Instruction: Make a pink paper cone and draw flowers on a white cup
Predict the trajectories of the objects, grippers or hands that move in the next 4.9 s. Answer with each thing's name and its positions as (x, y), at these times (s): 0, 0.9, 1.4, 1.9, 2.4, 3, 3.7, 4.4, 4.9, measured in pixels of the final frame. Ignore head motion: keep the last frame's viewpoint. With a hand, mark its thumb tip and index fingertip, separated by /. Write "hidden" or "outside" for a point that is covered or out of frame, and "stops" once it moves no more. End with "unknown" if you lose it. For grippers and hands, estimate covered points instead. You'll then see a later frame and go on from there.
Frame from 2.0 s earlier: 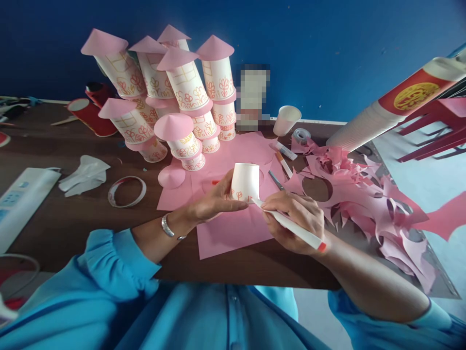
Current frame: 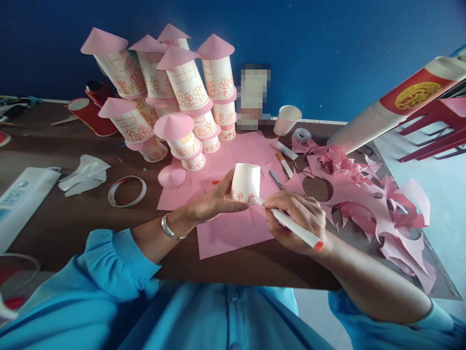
white marker with red end: (293, 226) (294, 230) (290, 228) (287, 229) (289, 230) (297, 217) (294, 228) stops
right hand: (267, 207)/(263, 212) (267, 210)/(265, 216) (264, 210)/(263, 215) (263, 211)/(263, 216) (266, 212)/(265, 219) (269, 202)/(267, 199) (266, 210)/(265, 214) stops

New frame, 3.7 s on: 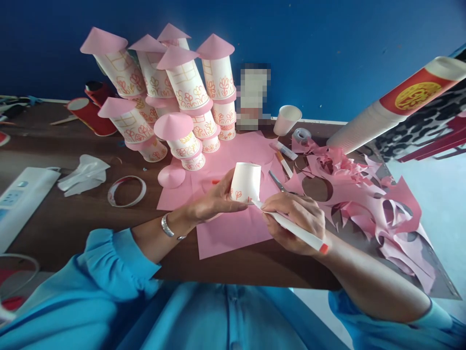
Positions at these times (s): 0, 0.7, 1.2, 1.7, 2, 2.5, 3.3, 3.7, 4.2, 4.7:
left hand: (250, 208)/(254, 177) (252, 208)/(256, 174) (250, 208)/(255, 174) (251, 208)/(254, 177) (251, 209)/(255, 175) (252, 212)/(255, 178) (250, 207)/(255, 178) (251, 206)/(256, 177) (245, 200)/(253, 183) (251, 206)/(259, 178)

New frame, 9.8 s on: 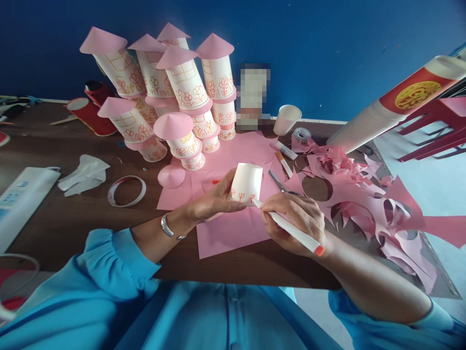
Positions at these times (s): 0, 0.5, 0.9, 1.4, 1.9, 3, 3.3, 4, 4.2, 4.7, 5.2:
right hand: (265, 209)/(264, 215) (266, 211)/(264, 217) (269, 210)/(267, 217) (267, 205)/(265, 205) (269, 208)/(267, 209) (264, 208)/(262, 211) (267, 206)/(265, 211) (268, 206)/(266, 211) (268, 206)/(266, 212) stops

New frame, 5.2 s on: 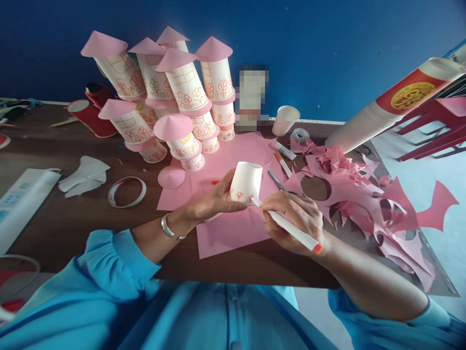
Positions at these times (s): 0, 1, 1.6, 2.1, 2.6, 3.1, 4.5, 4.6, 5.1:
white paper cup with drawn flowers: (246, 183) (244, 181) (241, 177) (242, 178) (244, 177) (244, 179) (238, 174) (240, 177) (244, 179)
white marker with red end: (290, 227) (297, 231) (291, 222) (294, 226) (292, 235) (299, 233) (276, 176) (274, 177) (270, 180)
left hand: (249, 208)/(254, 174) (249, 205)/(256, 174) (240, 196)/(249, 169) (246, 203)/(254, 177) (244, 199)/(258, 180) (247, 202)/(258, 176) (245, 202)/(244, 167) (248, 205)/(245, 165) (251, 205)/(244, 169)
right hand: (265, 209)/(263, 214) (268, 210)/(266, 215) (266, 207)/(262, 204) (264, 211)/(264, 208) (265, 216)/(261, 216) (267, 213)/(265, 215) (269, 182)/(266, 163) (267, 182)/(263, 165) (269, 187)/(257, 168)

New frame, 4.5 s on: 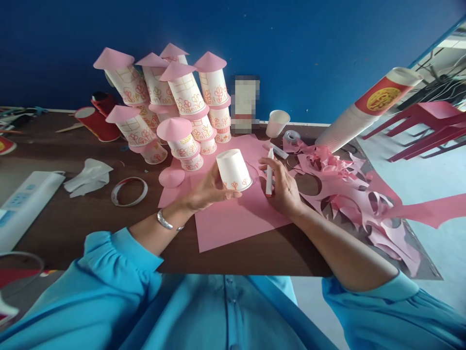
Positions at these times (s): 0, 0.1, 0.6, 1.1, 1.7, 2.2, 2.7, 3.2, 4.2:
white paper cup with drawn flowers: (234, 170) (236, 173) (240, 176) (239, 181) stops
white marker with red end: (269, 172) (267, 173) (264, 177) (262, 174) (277, 175) (287, 180) (291, 180) (275, 198) (266, 198)
red marker cap: hidden hidden hidden hidden hidden (214, 181) (212, 180) (229, 184) (234, 193)
left hand: (241, 196)/(239, 164) (244, 198)/(240, 163) (247, 200)/(239, 167) (244, 206)/(243, 163) (225, 170)/(228, 161) (210, 180)/(211, 181) (209, 182)/(212, 181) (228, 186)/(229, 184) (235, 192)/(236, 192)
right hand: (263, 178)/(260, 160) (262, 179)/(257, 163) (264, 184)/(252, 166) (264, 178)/(252, 165) (269, 170)/(262, 160) (273, 170)/(266, 162) (275, 174)/(274, 172) (265, 199)/(264, 194) (251, 200)/(250, 197)

